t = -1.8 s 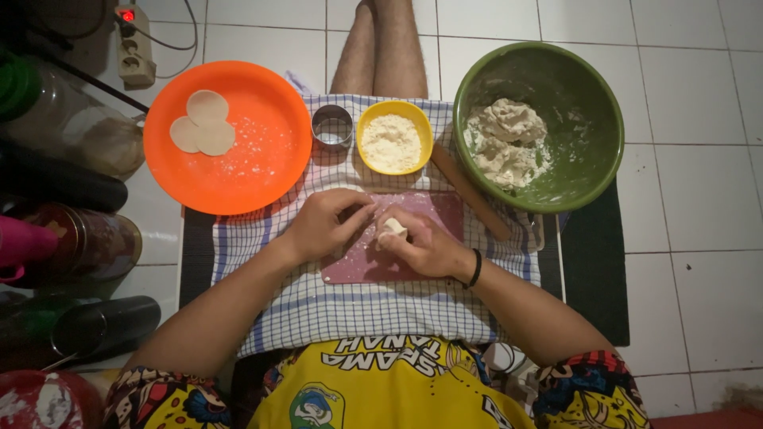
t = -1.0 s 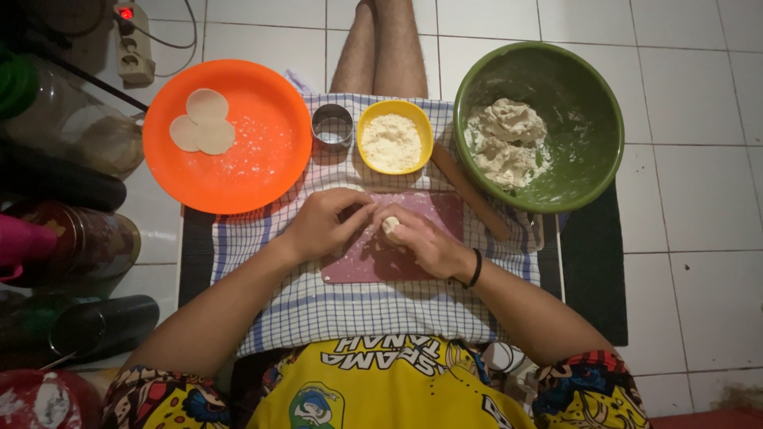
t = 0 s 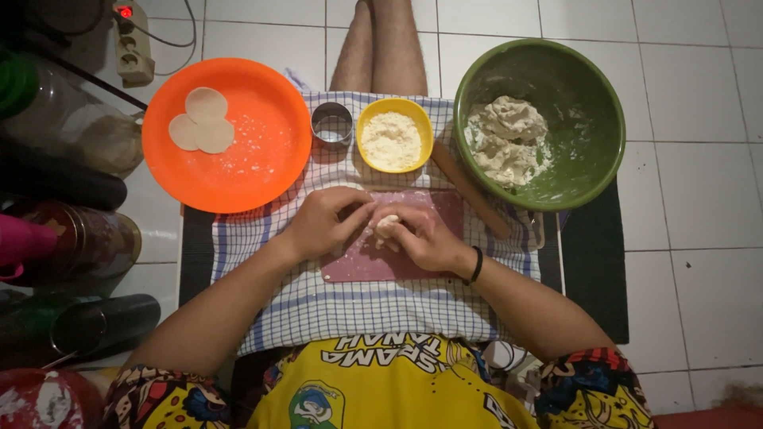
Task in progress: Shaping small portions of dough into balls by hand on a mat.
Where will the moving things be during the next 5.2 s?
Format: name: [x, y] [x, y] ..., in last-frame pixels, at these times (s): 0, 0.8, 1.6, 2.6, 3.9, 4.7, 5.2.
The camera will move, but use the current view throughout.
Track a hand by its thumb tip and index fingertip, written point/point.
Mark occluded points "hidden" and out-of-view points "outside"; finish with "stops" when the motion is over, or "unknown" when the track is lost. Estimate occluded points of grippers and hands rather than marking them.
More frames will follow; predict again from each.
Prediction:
right hand: [384, 223]/[372, 228] [376, 235]/[366, 227] [374, 235]/[366, 235] [382, 229]/[370, 227] [381, 246]/[366, 207] [382, 240]/[365, 214] [385, 238]/[367, 213]

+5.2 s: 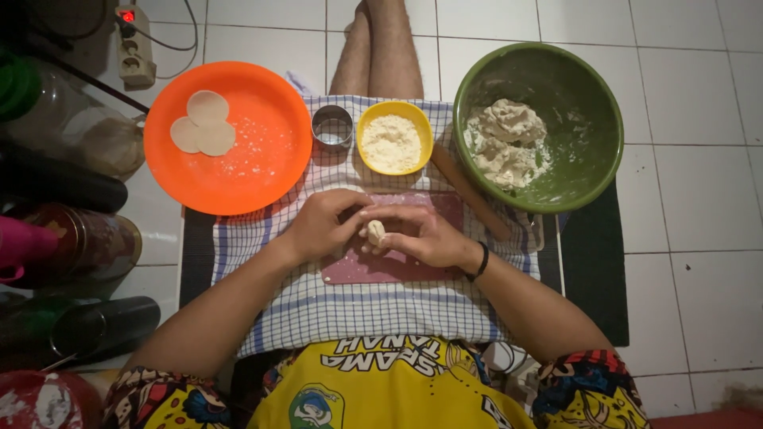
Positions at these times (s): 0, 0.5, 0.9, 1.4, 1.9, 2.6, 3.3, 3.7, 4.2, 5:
small piece of white dough: [376, 231] [378, 231] [379, 222] [380, 220] [388, 226] [384, 209] [380, 210] [376, 201] stops
left hand: [370, 213]/[374, 204] [369, 211]/[372, 206] [371, 213]/[375, 205] [363, 192]/[375, 190] [393, 245]/[391, 199] [387, 217]/[384, 201] [377, 203]/[383, 207] [385, 208]/[390, 206] [379, 197]/[379, 185] [381, 207]/[380, 187]
right hand: [385, 240]/[367, 215] [374, 239]/[361, 224] [375, 232]/[365, 217] [383, 242]/[373, 199] [384, 223]/[376, 228] [384, 216]/[372, 197] [370, 226]/[374, 194] [380, 219]/[381, 202] [384, 213]/[384, 185] [383, 208]/[384, 189]

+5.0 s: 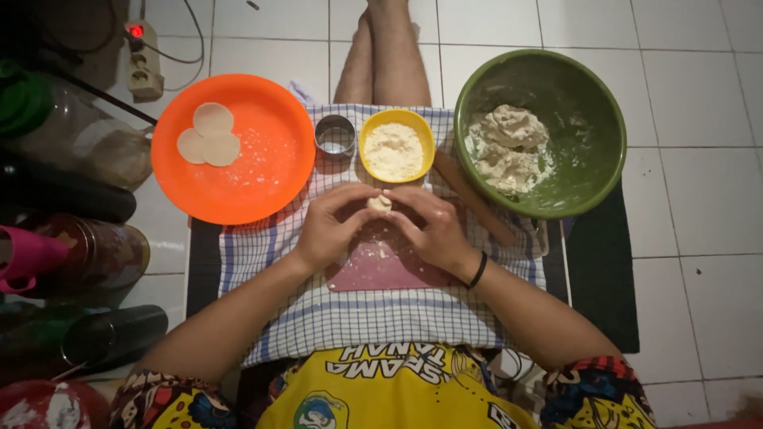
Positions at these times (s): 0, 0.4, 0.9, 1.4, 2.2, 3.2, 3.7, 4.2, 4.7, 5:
small piece of white dough: [379, 204] [381, 209] [379, 203] [382, 199] [385, 214] [386, 198] [386, 201] [387, 204] [389, 204] [398, 195]
left hand: [383, 212]/[381, 193] [383, 216]/[383, 203] [381, 209]/[379, 191] [384, 211]/[380, 185] [385, 219]/[381, 210] [370, 195]/[381, 188] [371, 196]/[380, 194] [370, 197]/[370, 194] [371, 202]/[364, 203] [366, 192]/[373, 194]
right hand: [385, 214]/[385, 195] [386, 217]/[388, 206] [387, 211]/[384, 201] [386, 215]/[387, 192] [389, 220]/[391, 209] [387, 211]/[390, 182] [392, 212]/[397, 181] [400, 207]/[394, 191] [401, 204]/[393, 194] [408, 193]/[400, 183]

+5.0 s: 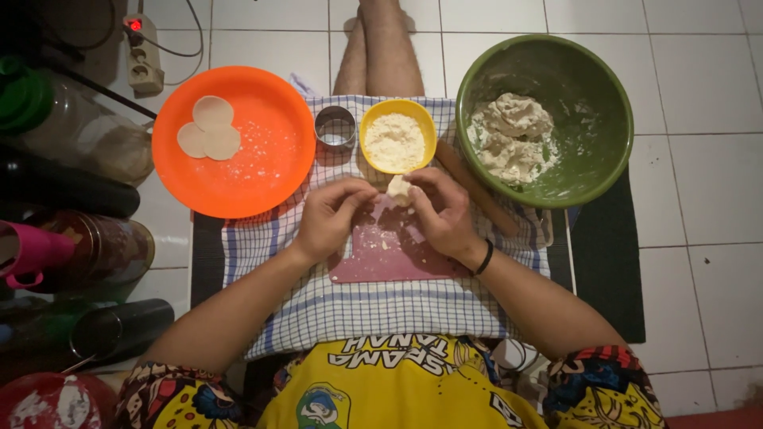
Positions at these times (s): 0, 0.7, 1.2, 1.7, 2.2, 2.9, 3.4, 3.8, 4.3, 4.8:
small piece of white dough: [399, 189] [389, 205] [384, 209] [383, 208] [391, 205] [384, 202] [383, 199] [383, 199] [383, 206] [380, 209]
left hand: [367, 187]/[374, 189] [382, 216]/[376, 212] [391, 228]/[379, 221] [388, 221]/[379, 218] [394, 228]/[386, 189] [381, 207]/[382, 190] [384, 211]/[382, 188] [384, 212]/[382, 190] [385, 218]/[382, 198] [381, 215]/[379, 200]
right hand: [410, 187]/[402, 177] [398, 199]/[390, 193] [391, 205]/[385, 198] [392, 203]/[385, 198] [399, 197]/[390, 191] [386, 216]/[387, 187] [392, 205]/[388, 191] [385, 216]/[387, 188] [386, 217]/[387, 199] [384, 220]/[386, 199]

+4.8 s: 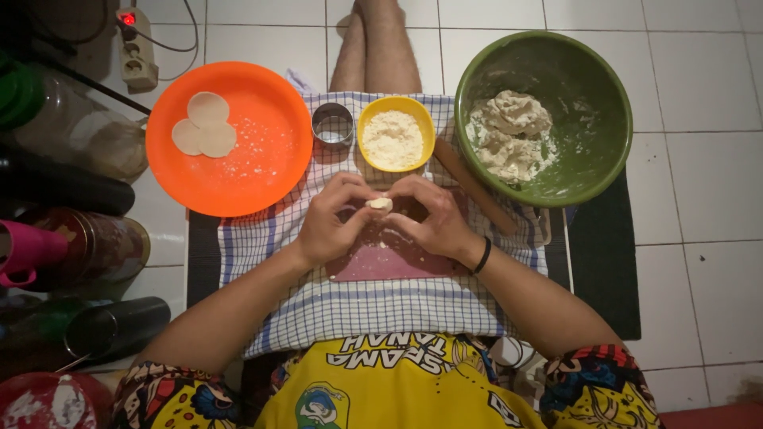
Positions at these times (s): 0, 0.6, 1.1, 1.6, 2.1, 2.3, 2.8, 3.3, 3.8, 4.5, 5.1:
small piece of white dough: [379, 205] [388, 199] [388, 206] [392, 206] [395, 210] [393, 219] [390, 218] [375, 207] [382, 207] [388, 214] [381, 216]
left hand: [380, 211]/[378, 196] [379, 207]/[379, 184] [377, 200]/[379, 190] [369, 193]/[377, 194] [371, 194]/[378, 194] [371, 193]/[379, 195] [370, 193]/[378, 195] [358, 185]/[371, 191] [381, 209]/[377, 191] [388, 216]/[381, 207] [381, 209]/[378, 199]
right hand: [383, 217]/[385, 195] [386, 213]/[390, 192] [381, 216]/[380, 200] [382, 215]/[378, 202] [388, 210]/[378, 204] [385, 220]/[374, 218] [380, 223]/[369, 221] [384, 226]/[368, 189] [384, 216]/[373, 175] [372, 231]/[369, 172] [376, 225]/[380, 231]

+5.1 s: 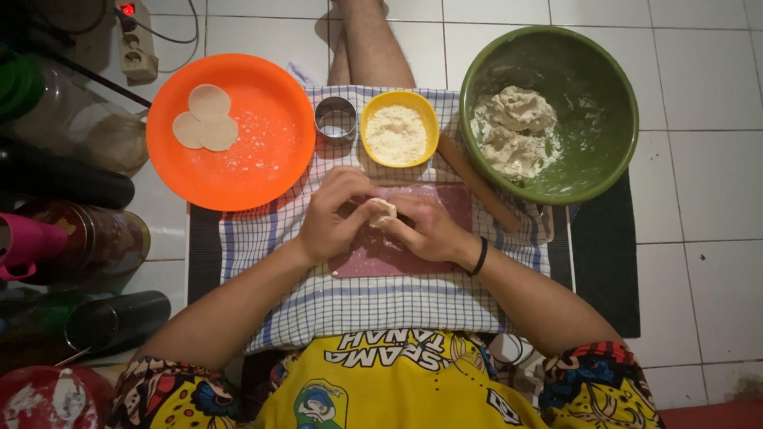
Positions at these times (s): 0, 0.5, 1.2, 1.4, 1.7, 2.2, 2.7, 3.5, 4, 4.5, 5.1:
left hand: [383, 204]/[379, 194] [382, 210]/[377, 219] [380, 208]/[383, 200] [384, 211]/[386, 197] [379, 212]/[388, 205] [380, 208]/[386, 201] [376, 230]/[390, 207] [389, 218]/[390, 208] [391, 216]/[394, 201] [386, 207]/[385, 206] [379, 199]/[384, 185]
right hand: [377, 220]/[382, 226] [381, 220]/[394, 235] [373, 233]/[381, 229] [376, 231]/[380, 230] [378, 230]/[384, 234] [380, 227]/[383, 228] [384, 221]/[391, 232] [382, 228]/[389, 224] [380, 233]/[396, 240] [382, 227]/[392, 242] [376, 210]/[388, 215]

